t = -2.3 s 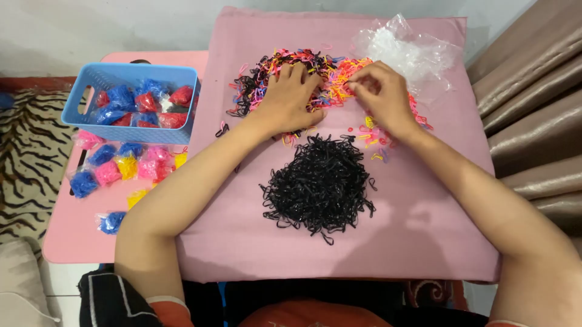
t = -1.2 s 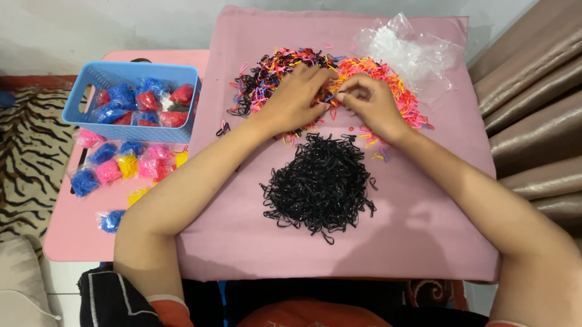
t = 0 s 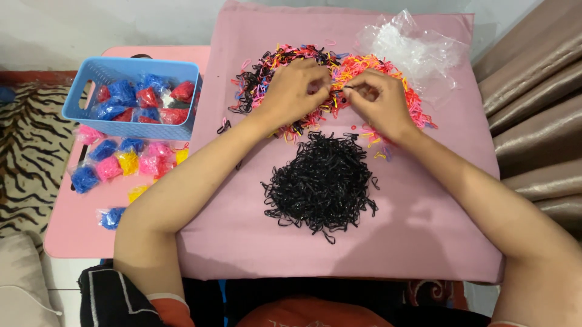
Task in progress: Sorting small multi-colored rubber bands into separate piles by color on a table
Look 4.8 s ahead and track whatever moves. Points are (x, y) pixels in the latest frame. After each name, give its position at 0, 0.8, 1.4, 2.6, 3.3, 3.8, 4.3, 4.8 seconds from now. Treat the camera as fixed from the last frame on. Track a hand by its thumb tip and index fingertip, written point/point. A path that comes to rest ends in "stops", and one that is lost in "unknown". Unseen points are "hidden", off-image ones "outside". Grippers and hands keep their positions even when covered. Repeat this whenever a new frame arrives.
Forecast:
left hand: (325, 89)/(324, 90) (325, 100)/(325, 93) (326, 106)/(326, 97) (324, 103)/(326, 87) (327, 103)/(325, 95) (330, 102)/(328, 96) (332, 96)/(328, 95) (328, 95)/(326, 86)
right hand: (346, 91)/(345, 92) (357, 87)/(357, 82) (355, 93)/(350, 88) (341, 124)/(335, 123) (355, 95)/(354, 89) (349, 100)/(347, 95) (350, 90)/(347, 77) (344, 104)/(336, 109)

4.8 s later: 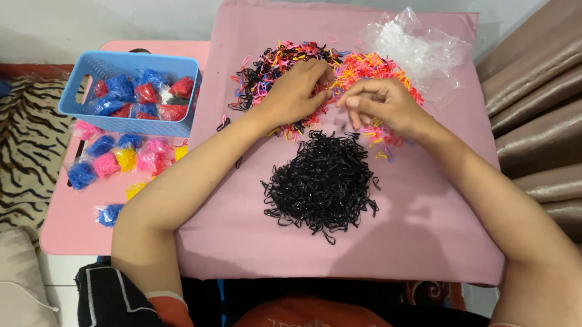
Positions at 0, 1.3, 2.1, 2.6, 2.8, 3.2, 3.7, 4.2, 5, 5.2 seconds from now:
left hand: (329, 93)/(328, 84) (330, 101)/(331, 96) (329, 107)/(328, 80) (326, 103)/(328, 91) (329, 100)/(330, 88) (334, 101)/(333, 90) (333, 103)/(337, 92) (339, 109)/(339, 87) (328, 92)/(327, 87) (328, 90)/(326, 89)
right hand: (346, 103)/(337, 107) (348, 112)/(339, 113) (347, 103)/(339, 99) (346, 104)/(344, 97) (349, 96)/(350, 91) (337, 102)/(339, 96) (343, 99)/(340, 93) (342, 104)/(340, 92) (349, 99)/(347, 100) (341, 106)/(341, 100)

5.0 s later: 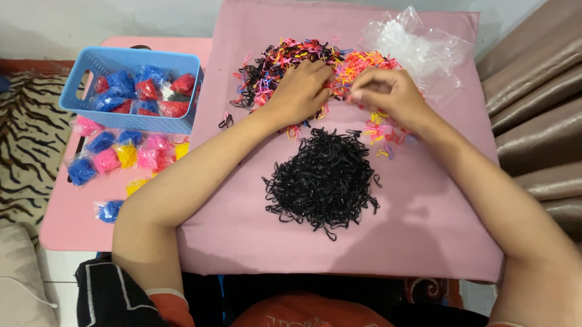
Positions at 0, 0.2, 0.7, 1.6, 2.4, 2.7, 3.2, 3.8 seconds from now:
left hand: (331, 89)/(330, 84) (332, 88)/(329, 86) (334, 83)/(330, 84) (325, 82)/(325, 68) (336, 93)/(319, 66) (337, 87)/(317, 65) (337, 102)/(318, 72) (313, 78)/(321, 61)
right hand: (353, 97)/(351, 97) (344, 103)/(344, 97) (345, 96)/(350, 92) (354, 144)/(351, 145) (357, 159)/(358, 155) (356, 146)/(356, 147) (361, 104)/(353, 100) (336, 114)/(329, 109)

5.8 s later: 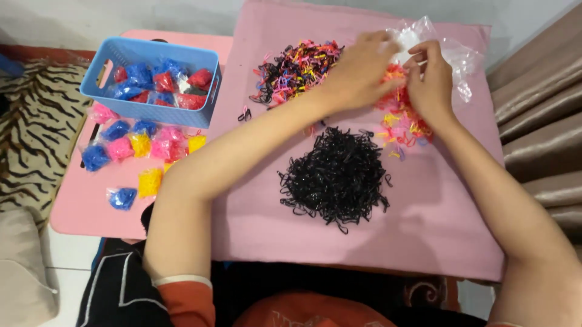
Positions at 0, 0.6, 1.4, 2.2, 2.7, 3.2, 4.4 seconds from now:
left hand: (403, 75)/(406, 60) (331, 86)/(336, 70) (348, 72)/(348, 52) (350, 79)/(351, 59) (344, 75)/(344, 70) (351, 72)/(356, 63) (347, 86)/(347, 81)
right hand: (416, 65)/(414, 59) (420, 59)/(412, 53) (398, 76)/(399, 75) (403, 79)/(402, 78) (405, 65)/(404, 66) (389, 75)/(390, 67) (370, 90)/(367, 79)

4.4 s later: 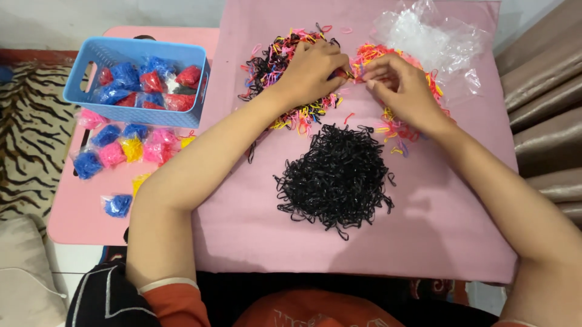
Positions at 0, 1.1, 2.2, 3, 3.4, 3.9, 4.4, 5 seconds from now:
small bunch of multicolored rubber bands: hidden hidden (342, 88) (352, 80) (346, 75) (349, 78) (346, 74) (346, 74)
left hand: (344, 79)/(343, 74) (353, 104)/(357, 81) (340, 102)/(348, 72) (349, 89)/(352, 82) (344, 83)/(350, 77) (348, 86)/(354, 80) (345, 81)/(353, 76) (350, 81)/(353, 77)
right hand: (369, 84)/(365, 72) (358, 91)/(364, 91) (359, 93)/(357, 90) (361, 82)/(362, 77) (387, 80)/(373, 69) (362, 81)/(361, 77) (373, 74)/(373, 73) (377, 74)/(372, 69)

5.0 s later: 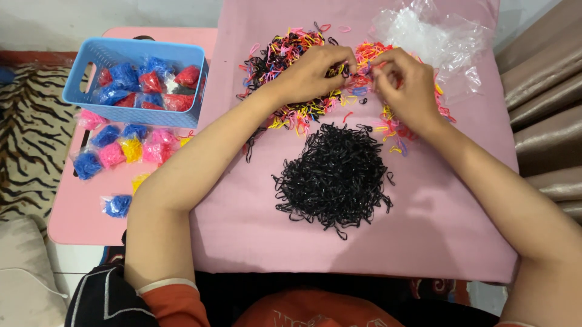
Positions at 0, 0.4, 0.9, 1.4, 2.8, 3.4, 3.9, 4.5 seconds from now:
small bunch of multicolored rubber bands: (345, 72) (349, 77) (346, 77) (347, 86) (342, 81) stops
left hand: (349, 80)/(352, 75) (348, 85)/(355, 78) (343, 77)/(351, 73) (343, 96)/(355, 81) (339, 84)/(341, 74) (339, 84)/(343, 78) (340, 82)/(342, 77) (344, 85)/(345, 77)
right hand: (376, 72)/(371, 67) (363, 85)/(361, 77) (376, 72)/(377, 70) (361, 97)/(361, 93) (349, 108)/(353, 108) (354, 89)/(356, 80) (367, 80)/(365, 76) (368, 81)/(364, 79)

